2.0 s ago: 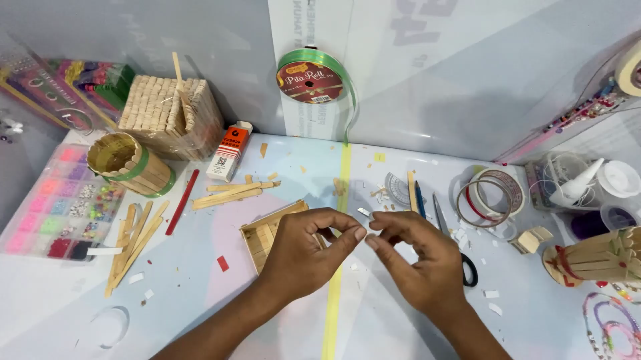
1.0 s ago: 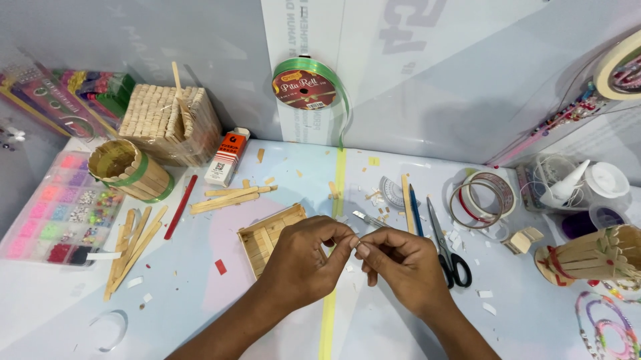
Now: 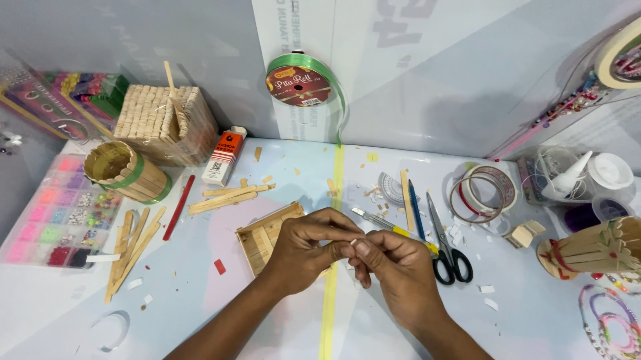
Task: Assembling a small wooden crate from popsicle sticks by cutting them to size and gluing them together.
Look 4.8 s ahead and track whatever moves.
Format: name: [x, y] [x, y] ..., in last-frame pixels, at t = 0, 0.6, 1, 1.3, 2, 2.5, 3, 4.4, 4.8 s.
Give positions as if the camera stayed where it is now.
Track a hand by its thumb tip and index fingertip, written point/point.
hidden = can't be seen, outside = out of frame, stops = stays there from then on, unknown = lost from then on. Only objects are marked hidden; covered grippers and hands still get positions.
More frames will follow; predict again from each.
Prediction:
yellow and clear utility knife: [397, 229] [397, 229] [397, 229] [397, 229] [395, 223] [402, 239] [403, 239] [417, 248] [421, 248]
small cut piece of popsicle stick: [355, 242] [350, 245] [355, 236] [363, 238] [324, 205] [348, 228] [350, 232] [357, 237] [358, 236]
left hand: [354, 250]/[360, 237] [351, 256]/[356, 240] [354, 239]/[358, 232] [363, 245]/[363, 248] [319, 212]/[326, 210] [339, 235]/[339, 240] [344, 238]/[344, 242] [353, 243]/[350, 249] [354, 242]/[353, 245]
right hand: [359, 245]/[353, 253] [354, 249]/[350, 260] [356, 243]/[352, 248] [368, 238]/[366, 245] [389, 221]/[387, 214] [371, 237]/[361, 230] [370, 238]/[357, 228] [369, 243]/[360, 227] [379, 236]/[362, 230]

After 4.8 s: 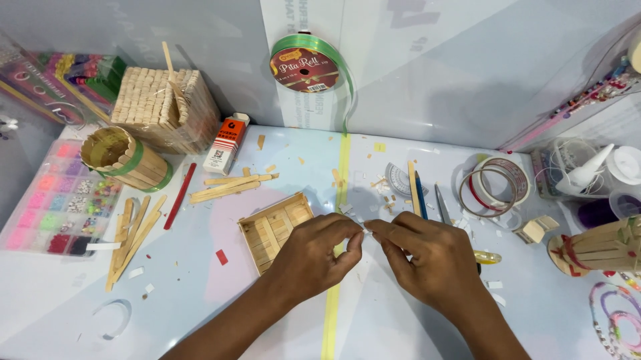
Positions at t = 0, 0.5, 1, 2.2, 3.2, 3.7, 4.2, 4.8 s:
small square popsicle-stick crate: [279, 233] [279, 233] [279, 233] [279, 233] [293, 241] [296, 241] stops
yellow and clear utility knife: [431, 245] [413, 242] [444, 241] [428, 241] [377, 231] [366, 214] [357, 209] [349, 206]
small cut piece of popsicle stick: [364, 230] [362, 224] [365, 228] hidden [290, 190] [286, 196] [287, 196] [292, 192]
left hand: [359, 236]/[358, 239] [356, 232]/[359, 234] [358, 236]/[358, 241] [282, 202]/[286, 181] [289, 195]/[291, 183] [286, 200]/[288, 192] [290, 201]/[291, 184] [292, 195]/[297, 190]
right hand: [385, 230]/[368, 223] [377, 237]/[373, 215] [393, 220]/[380, 208] [408, 213]/[408, 213] [366, 227]/[348, 223] [327, 206]/[331, 204] [318, 201]/[324, 196] [316, 200]/[319, 195]

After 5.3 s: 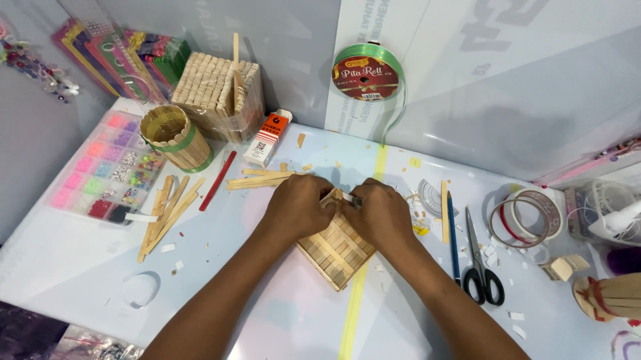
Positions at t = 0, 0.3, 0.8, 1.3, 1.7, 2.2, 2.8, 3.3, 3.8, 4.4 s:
small square popsicle-stick crate: [337, 243] [338, 244] [337, 244] [335, 239] [331, 236] [351, 233] [354, 233] [354, 232] [356, 232] [355, 252]
yellow and clear utility knife: [385, 214] [383, 213] [384, 214] [412, 220] [389, 265] [374, 272] [365, 268] [361, 266] [367, 267] [451, 280]
small cut piece of popsicle stick: [331, 194] [331, 194] [333, 194] hidden hidden hidden [306, 225] [307, 227] hidden hidden
left hand: [332, 206]/[329, 197] [331, 202]/[329, 193] [332, 204]/[330, 191] [289, 211]/[297, 205] [302, 222]/[303, 223] [306, 221]/[318, 219] [301, 234]/[308, 229] [303, 234]/[310, 228] [297, 232]/[305, 226] [342, 201]/[351, 194]
right hand: [349, 206]/[352, 201] [350, 208]/[353, 202] [349, 206]/[353, 202] [368, 204]/[371, 202] [339, 263]/[339, 255] [331, 265]/[334, 269] [321, 263]/[324, 257] [314, 264]/[315, 246] [314, 264]/[321, 254] [417, 275]/[420, 273]

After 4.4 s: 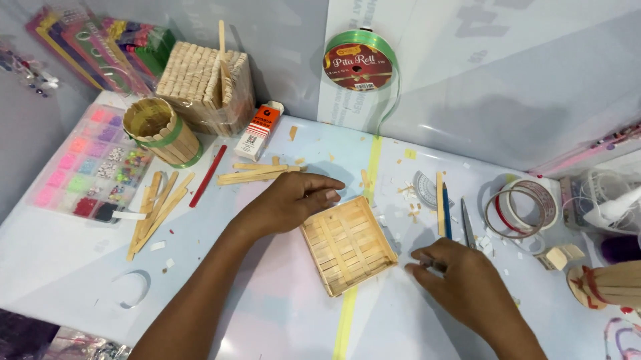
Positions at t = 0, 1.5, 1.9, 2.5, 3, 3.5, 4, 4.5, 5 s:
small square popsicle-stick crate: [349, 246] [366, 239] [363, 236] [364, 230] [387, 238] stops
black-handled scissors: [470, 235] [470, 235] [470, 235] [470, 235] [470, 235] [470, 235] [470, 235] [478, 242] [483, 265]
yellow and clear utility knife: [446, 272] [456, 247] [455, 250] [454, 250] [450, 258] [472, 258] [457, 255] [453, 264] [453, 264]
small cut piece of popsicle stick: hidden hidden hidden hidden hidden [393, 222] [380, 212] [382, 210] hidden
left hand: [334, 194]/[344, 187] [326, 198]/[338, 192] [329, 189]/[335, 189] [335, 185]/[344, 177] [384, 218]/[391, 210] [397, 229]/[396, 221] [378, 219]/[382, 208] [379, 218]/[383, 208] [381, 215]/[389, 211]
right hand: [412, 268]/[415, 265] [409, 226]/[409, 226] [407, 229]/[408, 228] [410, 230]/[409, 229] [420, 242]/[432, 237] [409, 245]/[414, 239] [438, 225]/[421, 210] [470, 253]/[465, 239] [477, 292]/[484, 270]

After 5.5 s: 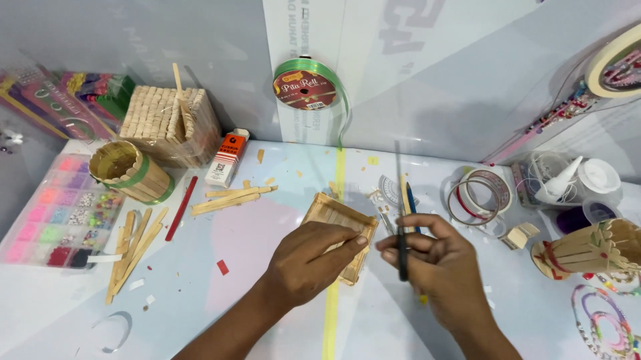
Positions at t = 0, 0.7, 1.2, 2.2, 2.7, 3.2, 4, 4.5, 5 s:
black-handled scissors: [402, 225] [380, 218] [378, 277] [361, 290] [352, 277] [350, 278] [348, 272] stops
small cut piece of popsicle stick: hidden [356, 240] [326, 223] [329, 238] [335, 248] stops
left hand: [357, 243]/[361, 239] [355, 244]/[363, 233] [321, 223]/[338, 222] [325, 240]/[342, 237] [335, 252]/[345, 248] stops
right hand: [386, 258]/[399, 227] [364, 251]/[378, 221] [375, 315]/[376, 287] [370, 333]/[360, 301] [355, 319]/[355, 291] [351, 317]/[353, 285] [349, 312]/[352, 282] stops

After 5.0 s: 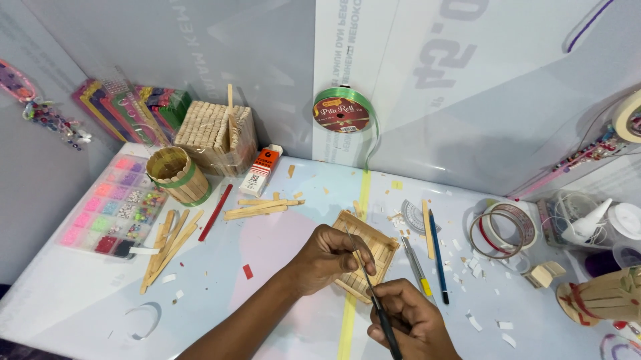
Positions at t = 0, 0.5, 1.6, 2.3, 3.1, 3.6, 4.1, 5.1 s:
black-handled scissors: [370, 285] [368, 284] [370, 287] [377, 286] [435, 286] [423, 285] stops
small cut piece of popsicle stick: [358, 258] [358, 257] [363, 255] [360, 241] [343, 213] [337, 208] [329, 202] [325, 202]
left hand: [359, 265]/[369, 264] [359, 263]/[368, 263] [362, 255]/[366, 257] [357, 239]/[362, 237] [339, 208]/[341, 203] [333, 203]/[336, 203] [324, 194]/[328, 196] [320, 193]/[324, 192]
right hand: [370, 327]/[372, 297] [370, 327]/[372, 296] [371, 322]/[371, 299] [380, 313]/[376, 294] [426, 311]/[445, 300] [393, 276]/[394, 276] [344, 276]/[334, 277] [350, 270]/[354, 266]

